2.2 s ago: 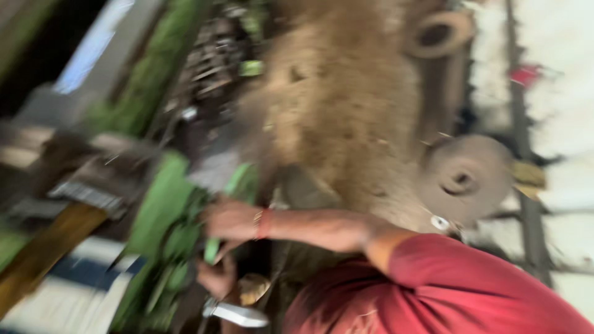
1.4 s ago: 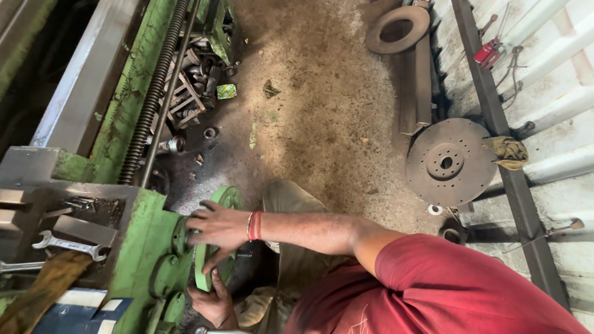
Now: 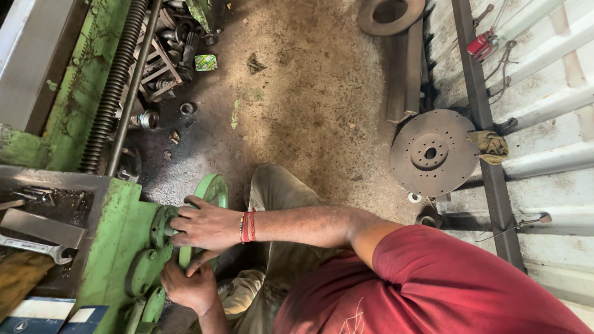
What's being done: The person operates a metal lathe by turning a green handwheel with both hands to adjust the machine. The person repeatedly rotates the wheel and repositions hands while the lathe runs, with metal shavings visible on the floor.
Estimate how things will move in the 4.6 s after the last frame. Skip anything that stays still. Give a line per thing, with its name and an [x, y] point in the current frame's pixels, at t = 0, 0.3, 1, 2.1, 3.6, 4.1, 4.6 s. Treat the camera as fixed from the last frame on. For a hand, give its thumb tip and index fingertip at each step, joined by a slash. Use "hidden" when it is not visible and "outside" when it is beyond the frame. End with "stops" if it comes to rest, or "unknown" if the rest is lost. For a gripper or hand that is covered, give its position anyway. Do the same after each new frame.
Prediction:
right hand: [196, 276]/[180, 240] [195, 277]/[178, 241] [194, 278]/[178, 243] [180, 240]/[198, 219] [179, 245]/[199, 226] [178, 246]/[198, 225] [179, 243]/[195, 223]

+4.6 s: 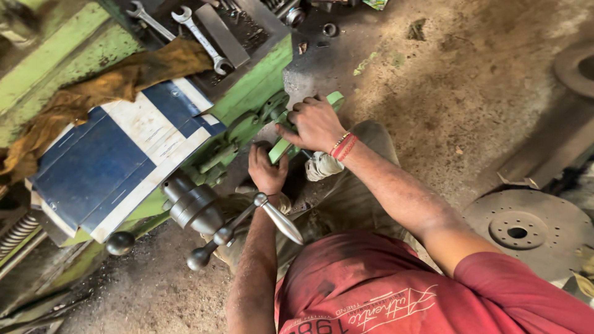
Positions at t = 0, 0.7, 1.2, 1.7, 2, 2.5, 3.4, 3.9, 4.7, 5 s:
right hand: [279, 129]/[298, 124] [280, 128]/[298, 125] [279, 125]/[297, 121] [278, 125]/[296, 120] [277, 125]/[296, 122] [278, 125]/[296, 120] [275, 126]/[292, 122] [273, 129]/[291, 123] [278, 154]/[283, 125] [278, 154]/[283, 126]

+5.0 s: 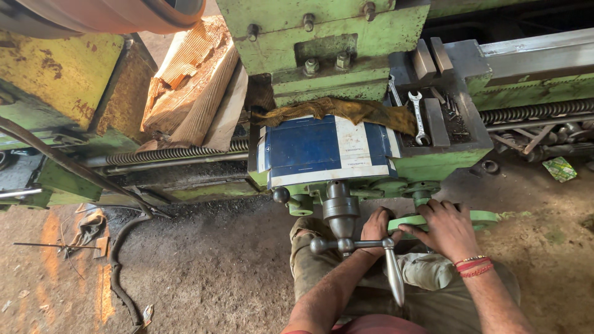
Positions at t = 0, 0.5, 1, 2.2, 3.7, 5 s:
green handwheel: [444, 221] [443, 221] [442, 222] [432, 227] [433, 228] [447, 228]
left hand: [401, 230]/[391, 219] [400, 231]/[390, 218] [399, 231]/[390, 217] [391, 232]/[379, 219] [391, 234]/[371, 218] [413, 234]/[397, 222]
right hand: [403, 230]/[422, 212] [401, 230]/[421, 215] [400, 230]/[419, 215] [392, 234]/[412, 219] [414, 237]/[433, 215] [418, 237]/[444, 213]

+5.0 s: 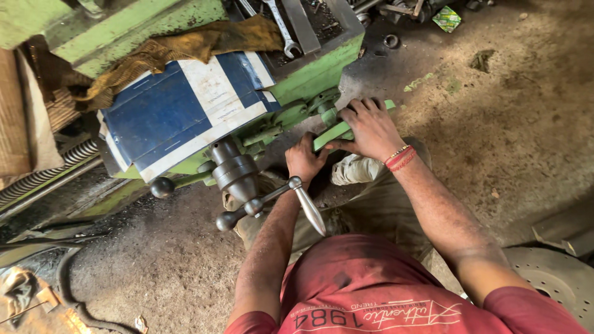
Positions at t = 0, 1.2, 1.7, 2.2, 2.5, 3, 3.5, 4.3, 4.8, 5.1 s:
left hand: [330, 145]/[312, 140] [327, 144]/[314, 134] [328, 143]/[315, 135] [326, 147]/[313, 134] [324, 150]/[311, 141] [321, 151]/[308, 143] stops
right hand: [329, 149]/[345, 114] [325, 146]/[338, 115] [325, 146]/[338, 116] [322, 149]/[337, 117] [321, 153]/[333, 120] [319, 156]/[333, 124] [317, 157]/[333, 125] stops

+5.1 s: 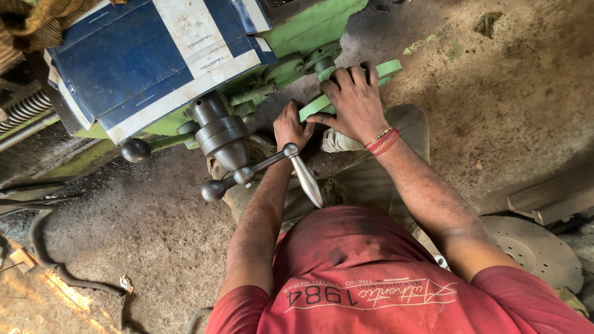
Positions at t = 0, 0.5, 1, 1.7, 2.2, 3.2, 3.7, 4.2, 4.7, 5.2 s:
left hand: [310, 118]/[299, 108] [309, 123]/[296, 114] [308, 124]/[296, 115] [307, 126]/[296, 116] [307, 124]/[297, 115] [306, 127]/[295, 117] [308, 125]/[297, 116] [307, 128]/[295, 116] stops
right hand: [309, 124]/[329, 88] [307, 127]/[324, 91] [305, 130]/[321, 93] [305, 132]/[321, 97] [304, 130]/[322, 98] [303, 132]/[318, 100] [305, 130]/[317, 100] [304, 131]/[317, 102] [301, 131]/[312, 102] [322, 118]/[337, 79]

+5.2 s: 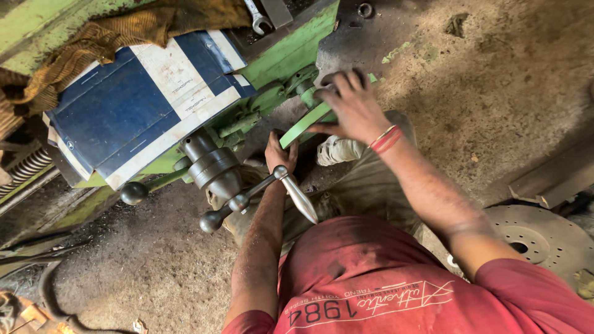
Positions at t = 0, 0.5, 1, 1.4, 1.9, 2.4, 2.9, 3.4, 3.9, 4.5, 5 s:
green handwheel: [328, 111] [328, 110] [336, 103] stops
left hand: [295, 139]/[282, 136] [303, 140]/[287, 124] [319, 126]/[304, 114] [316, 126]/[301, 119] [315, 126]/[301, 119] [314, 126]/[300, 120] [312, 129]/[297, 120] [309, 128]/[296, 122] stops
right hand: [309, 133]/[318, 95] [320, 133]/[324, 94] [329, 131]/[321, 94] [328, 122]/[327, 88] [327, 120]/[332, 84] [325, 121]/[333, 85] [325, 123]/[328, 87] [323, 123]/[326, 91] [319, 122]/[324, 90] stops

